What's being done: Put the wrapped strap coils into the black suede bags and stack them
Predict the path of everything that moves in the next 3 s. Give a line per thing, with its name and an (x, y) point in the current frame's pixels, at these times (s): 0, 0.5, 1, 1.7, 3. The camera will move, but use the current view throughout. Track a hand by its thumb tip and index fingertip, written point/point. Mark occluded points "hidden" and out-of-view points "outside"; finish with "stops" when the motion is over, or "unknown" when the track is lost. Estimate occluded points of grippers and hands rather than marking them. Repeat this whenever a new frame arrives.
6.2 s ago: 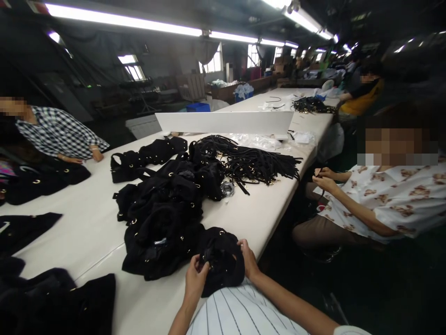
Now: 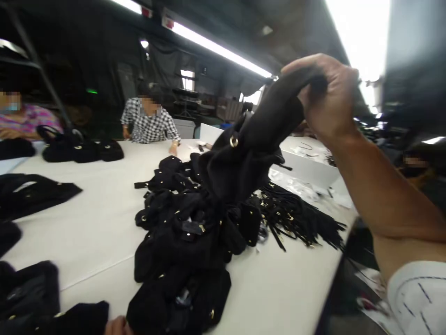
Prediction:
black suede bag: (247, 149) outside outside outside outside
right hand: (297, 82)/(280, 75) (395, 331)/(355, 298) outside unknown

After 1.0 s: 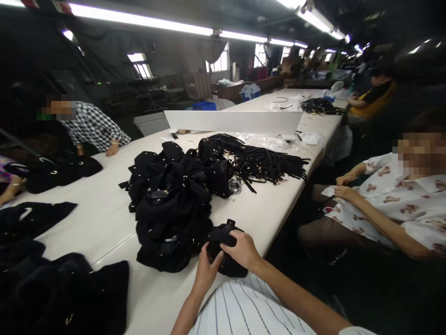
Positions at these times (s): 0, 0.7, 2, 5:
left hand: (219, 253)/(211, 243) (221, 251)/(222, 236) (206, 261)/(210, 249) (218, 265)/(213, 241)

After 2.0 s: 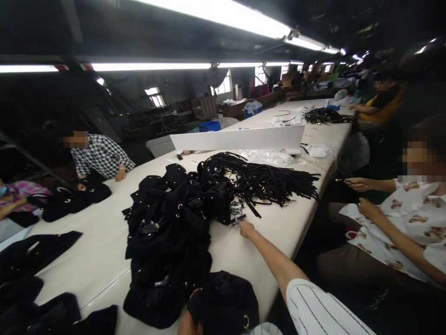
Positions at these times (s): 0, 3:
left hand: (199, 315)/(205, 297) (214, 321)/(210, 284)
right hand: (237, 230)/(238, 225) (228, 307)/(225, 314)

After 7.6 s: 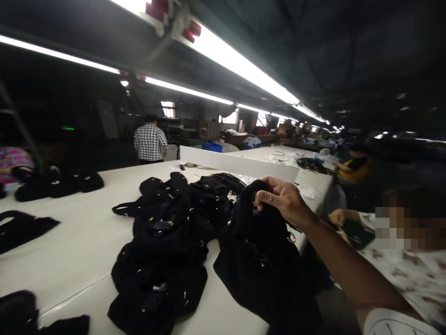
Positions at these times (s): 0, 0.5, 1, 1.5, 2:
black suede bag: (259, 256) (262, 292) (231, 317) (230, 300) (224, 325)
right hand: (257, 195)/(258, 192) (283, 252)/(269, 235) outside/(237, 320) outside/(229, 327) (235, 333)/(239, 293)

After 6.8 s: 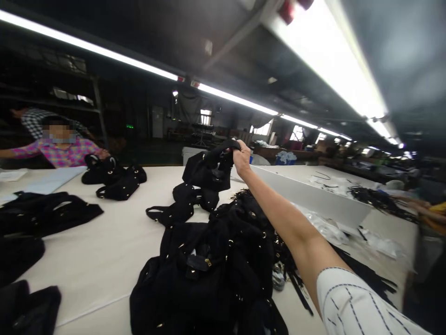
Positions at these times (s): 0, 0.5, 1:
right hand: (233, 141)/(231, 149) outside outside

